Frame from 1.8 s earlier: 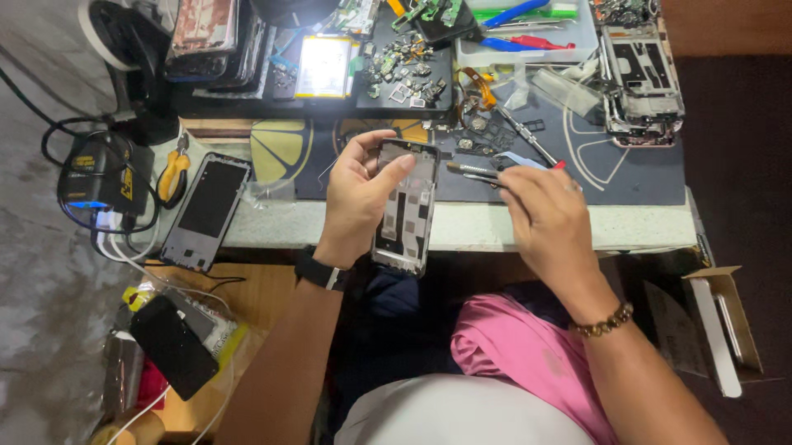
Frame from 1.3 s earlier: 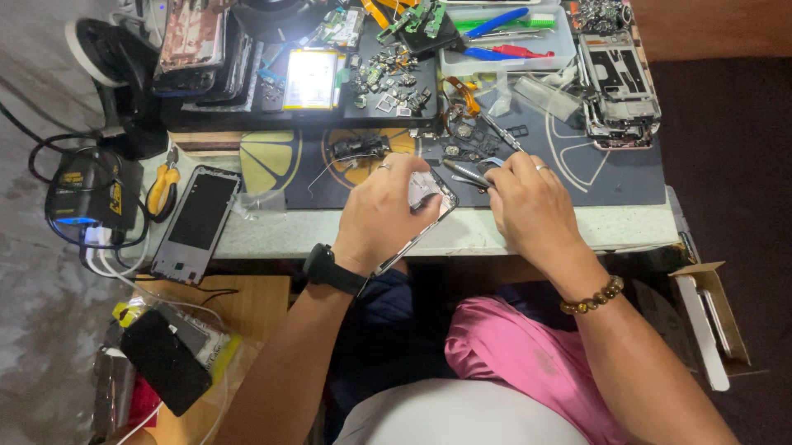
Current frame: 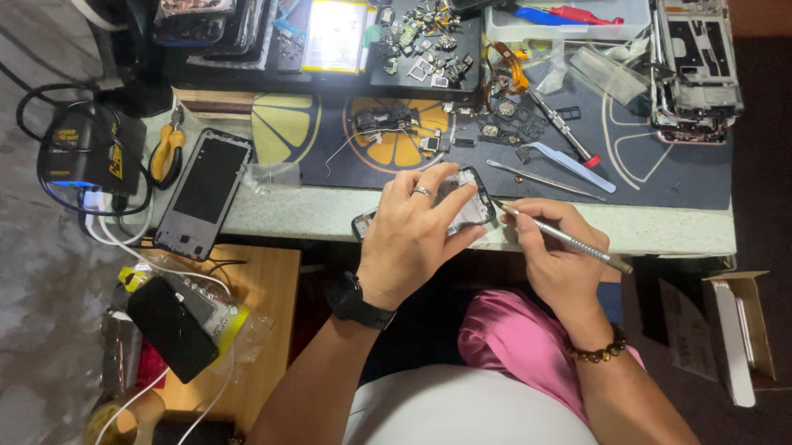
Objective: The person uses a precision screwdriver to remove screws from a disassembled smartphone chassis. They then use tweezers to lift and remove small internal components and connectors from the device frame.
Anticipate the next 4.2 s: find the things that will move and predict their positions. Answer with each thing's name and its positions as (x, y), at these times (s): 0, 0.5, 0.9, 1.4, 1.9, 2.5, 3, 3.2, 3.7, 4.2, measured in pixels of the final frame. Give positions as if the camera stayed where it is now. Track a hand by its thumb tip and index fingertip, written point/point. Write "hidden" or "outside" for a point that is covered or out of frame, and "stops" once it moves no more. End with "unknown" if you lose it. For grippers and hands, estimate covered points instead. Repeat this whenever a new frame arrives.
silver metal precision blade tool: (563, 237) (558, 240) (525, 238) (563, 214) (562, 220) (552, 220) (560, 214) (568, 211) (555, 221) (555, 223)
left hand: (479, 230)/(471, 185) (480, 230)/(473, 185) (478, 233)/(473, 187) (480, 232)/(472, 188) (481, 229)/(479, 192) (482, 209)/(480, 197) (474, 200)/(476, 194) (472, 200)/(474, 195) (479, 193)/(475, 189) (467, 139)/(463, 134)
right hand: (522, 214)/(520, 204) (518, 216)/(518, 208) (499, 221)/(504, 212) (520, 205)/(514, 200) (518, 205)/(513, 202) (512, 208)/(510, 204) (517, 202)/(513, 202) (524, 201)/(519, 204) (515, 208)/(512, 208) (514, 208)/(513, 206)

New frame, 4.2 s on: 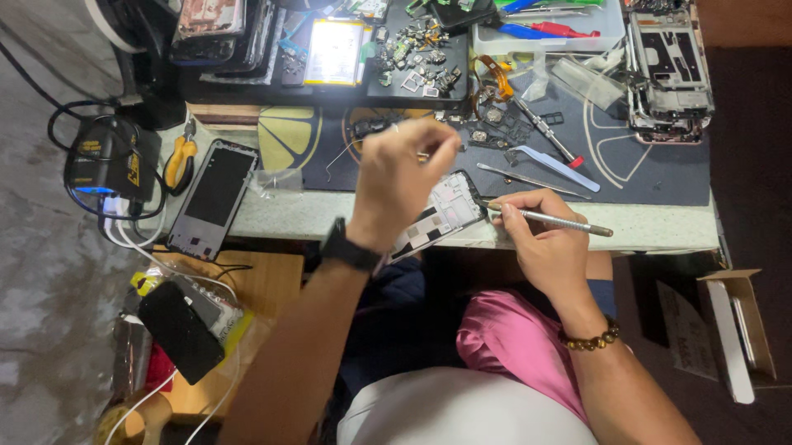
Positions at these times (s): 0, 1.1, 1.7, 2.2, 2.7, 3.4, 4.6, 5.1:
smartphone chassis frame: (423, 219) (431, 214) (429, 212) (428, 218) (426, 216) (434, 213) (458, 251) (466, 248)
silver metal precision blade tool: (546, 219) (546, 221) (548, 230) (557, 225) (567, 228) (561, 224) (569, 203) (536, 263)
left hand: (456, 140)/(452, 137) (456, 235)/(451, 196) (456, 237)/(443, 189) (457, 241)/(418, 176) (433, 213)/(443, 169) (458, 246)/(451, 195) (426, 258)/(433, 254) (436, 252)/(443, 247)
right hand: (506, 206)/(505, 204) (507, 207)/(505, 204) (512, 208)/(512, 202) (520, 210)/(519, 206) (530, 213)/(531, 211) (520, 210)/(521, 208) (556, 193)/(559, 190) (504, 239)/(505, 230)

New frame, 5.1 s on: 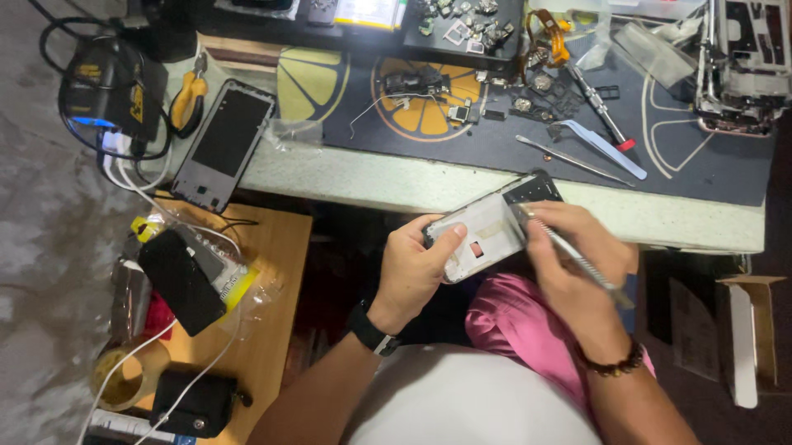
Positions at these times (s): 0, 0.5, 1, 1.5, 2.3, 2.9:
smartphone chassis frame: (493, 227) (490, 229) (492, 213) (486, 195) (783, 15) (746, 40)
silver metal precision blade tool: (569, 251) (543, 257) (653, 240) (533, 241) outside outside
left hand: (459, 229)/(465, 224) (458, 229)/(463, 228) (454, 227)/(464, 221) (477, 238)/(483, 217) (419, 209)/(419, 187) (424, 213)/(420, 190)
right hand: (537, 222)/(540, 212) (513, 226)/(521, 215) (622, 213)/(596, 231) (511, 249)/(518, 256) outside (769, 74)/(789, 89)

